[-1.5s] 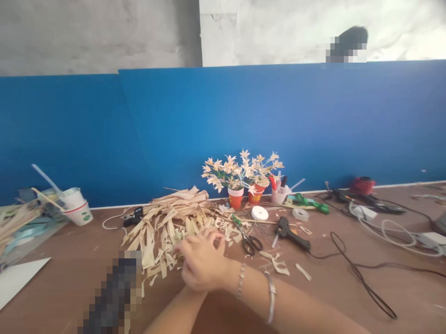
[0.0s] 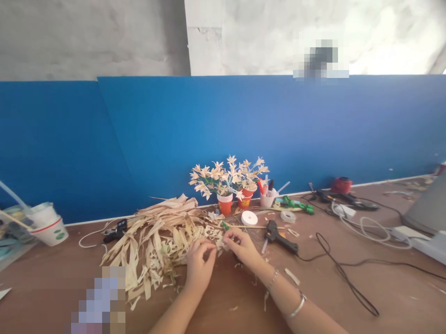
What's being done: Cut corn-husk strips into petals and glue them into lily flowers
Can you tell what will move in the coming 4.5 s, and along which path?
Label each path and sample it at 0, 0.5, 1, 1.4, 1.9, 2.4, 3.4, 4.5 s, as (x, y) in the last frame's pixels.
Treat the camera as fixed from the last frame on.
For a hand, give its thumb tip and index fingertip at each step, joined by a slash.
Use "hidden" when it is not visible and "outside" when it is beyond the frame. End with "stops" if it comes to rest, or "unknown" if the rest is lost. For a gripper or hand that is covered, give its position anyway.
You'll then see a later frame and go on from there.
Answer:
right hand: (225, 239)/(225, 243) (224, 240)/(225, 245) (223, 238)/(222, 239) (219, 243)/(220, 249) (220, 243)/(220, 246) (220, 247)/(221, 249) stops

